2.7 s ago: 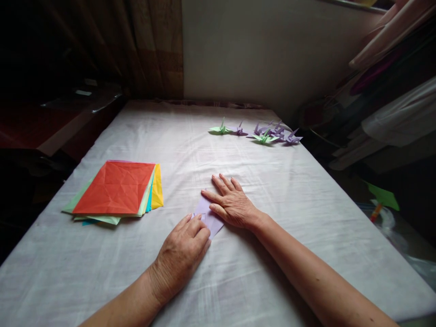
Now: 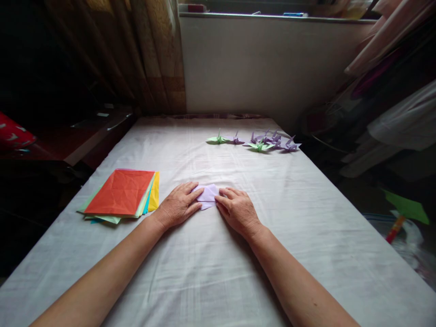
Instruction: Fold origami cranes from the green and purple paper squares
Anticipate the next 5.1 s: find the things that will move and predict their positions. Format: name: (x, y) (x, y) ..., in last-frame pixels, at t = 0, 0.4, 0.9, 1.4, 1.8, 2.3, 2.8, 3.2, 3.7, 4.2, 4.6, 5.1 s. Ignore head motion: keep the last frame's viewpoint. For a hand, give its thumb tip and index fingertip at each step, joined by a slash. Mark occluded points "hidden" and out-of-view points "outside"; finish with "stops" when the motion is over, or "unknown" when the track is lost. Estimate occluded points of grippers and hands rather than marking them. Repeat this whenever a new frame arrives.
purple origami paper being folded: (207, 195) (206, 199) (210, 199) (212, 199) (212, 199) (210, 203) (208, 205) (208, 206) (200, 206) stops
left hand: (201, 204)/(204, 191) (204, 220)/(204, 201) (200, 221)/(199, 202) (208, 215)/(209, 197) (202, 218)/(203, 201) (201, 217)/(204, 200) (201, 217)/(201, 199) (195, 209)/(198, 195) (191, 203)/(192, 190) (203, 221)/(207, 210) stops
right hand: (217, 202)/(213, 200) (209, 209)/(208, 189) (215, 212)/(219, 194) (216, 212)/(217, 194) (221, 208)/(224, 192) (227, 207)/(223, 199) (224, 204)/(217, 199) (222, 206)/(218, 206) (216, 208)/(213, 213) (222, 207)/(217, 208) (221, 211)/(216, 212) (217, 211)/(216, 215)

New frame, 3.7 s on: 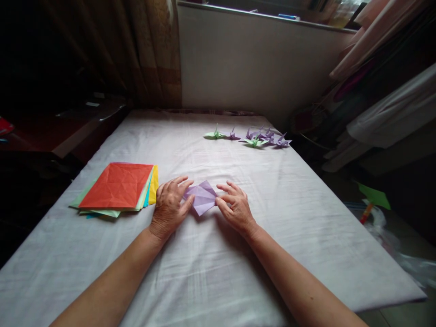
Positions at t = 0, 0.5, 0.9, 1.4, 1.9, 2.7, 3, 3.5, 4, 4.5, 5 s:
left hand: (192, 194)/(194, 183) (205, 211)/(207, 201) (203, 210)/(205, 202) (203, 212)/(207, 201) (197, 209)/(206, 200) (203, 207)/(205, 198) (202, 204)/(204, 199) (196, 196)/(198, 199) (189, 188)/(190, 191) (195, 185)/(194, 186) (193, 184)/(192, 183)
right hand: (217, 199)/(213, 204) (222, 198)/(217, 199) (221, 202)/(216, 203) (217, 202)/(216, 206) (216, 202)/(213, 207) (209, 200)/(209, 205) (208, 199)/(209, 204) (210, 199)/(211, 201) (198, 192)/(200, 177) (205, 188)/(205, 179) (204, 187)/(204, 185)

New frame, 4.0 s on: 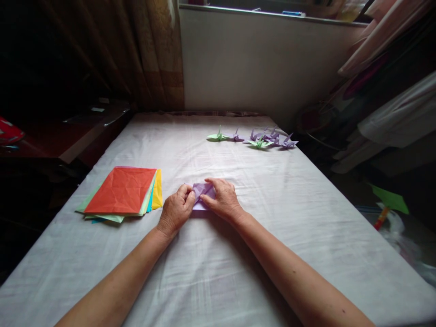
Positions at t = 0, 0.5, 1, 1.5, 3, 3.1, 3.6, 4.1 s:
purple origami paper being folded: (200, 196) (202, 194) (201, 194) (199, 193) (199, 201) (197, 200) (195, 205) (192, 207)
left hand: (192, 193)/(194, 195) (198, 189)/(197, 190) (196, 188)/(196, 187) (196, 186)/(195, 187) (200, 190)/(199, 192) (197, 188)/(197, 187) (190, 197)/(195, 190) (190, 194)/(195, 195)
right hand: (202, 196)/(203, 181) (208, 192)/(208, 182) (208, 191)/(208, 189) (205, 191)/(206, 188) (204, 195)/(206, 197) (202, 196)/(204, 197) (201, 196)/(200, 193) (199, 199)/(197, 198)

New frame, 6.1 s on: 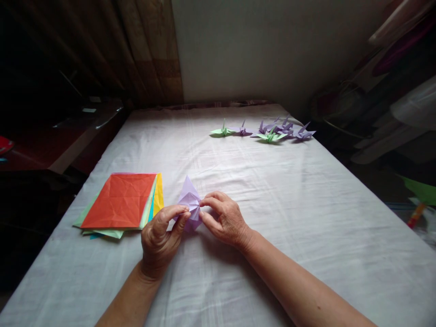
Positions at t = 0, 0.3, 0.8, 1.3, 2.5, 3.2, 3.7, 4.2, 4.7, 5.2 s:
purple origami paper being folded: (191, 203) (193, 205) (195, 203) (193, 201) (200, 219) (195, 217) (196, 217) (200, 214) stops
left hand: (187, 213)/(184, 211) (186, 213)/(184, 208) (190, 213)/(184, 203) (192, 214)/(195, 213) (194, 216)/(199, 214) (190, 213)/(191, 210) (193, 215)/(195, 210) (196, 217)/(199, 211) (194, 216)/(192, 200) (185, 210)/(188, 208)
right hand: (202, 212)/(198, 208) (205, 204)/(202, 209) (199, 211)/(200, 217) (201, 207)/(200, 211) (208, 203)/(199, 205) (201, 212)/(202, 218) (202, 208)/(202, 214) (206, 207)/(203, 213) (208, 202)/(212, 216) (213, 205)/(203, 194)

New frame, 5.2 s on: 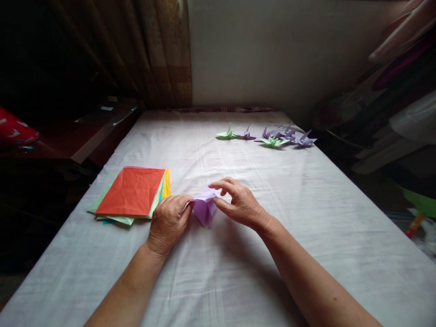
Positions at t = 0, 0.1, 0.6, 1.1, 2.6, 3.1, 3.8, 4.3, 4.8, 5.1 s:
left hand: (192, 203)/(194, 202) (191, 203)/(193, 202) (192, 202)/(191, 205) (193, 200)/(197, 199) (200, 201)/(203, 200) (199, 200)/(202, 202) (199, 199)/(202, 204) (196, 197)/(198, 203) (198, 198)/(199, 203) (201, 201)/(201, 204)
right hand: (218, 200)/(209, 189) (212, 200)/(208, 198) (211, 201)/(211, 206) (208, 202)/(209, 204) (211, 201)/(208, 195) (212, 195)/(211, 194) (213, 187)/(210, 194) (212, 188)/(207, 196) stops

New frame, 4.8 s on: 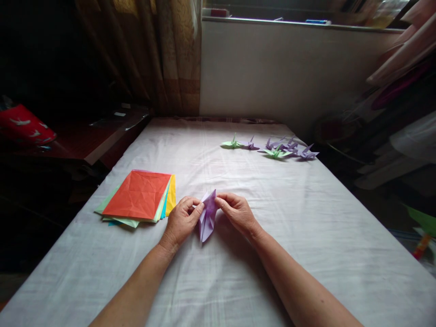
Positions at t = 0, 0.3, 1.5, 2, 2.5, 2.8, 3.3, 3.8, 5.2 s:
purple origami paper being folded: (208, 214) (211, 215) (211, 212) (209, 211) (207, 209) (211, 209) (203, 203) (199, 205) (203, 203)
left hand: (203, 204)/(203, 209) (206, 207)/(205, 210) (202, 212)/(204, 193) (201, 211)/(204, 195) (205, 210)/(206, 197) (204, 210)/(208, 204) (193, 202)/(195, 201) (193, 207)/(193, 209) (202, 204)/(199, 202)
right hand: (215, 198)/(211, 201) (216, 197)/(214, 202) (217, 200)/(214, 197) (215, 203)/(214, 202) (213, 206)/(212, 204) (214, 206)/(211, 205) (211, 207)/(213, 185) (210, 219)/(204, 212) (214, 218)/(211, 215)

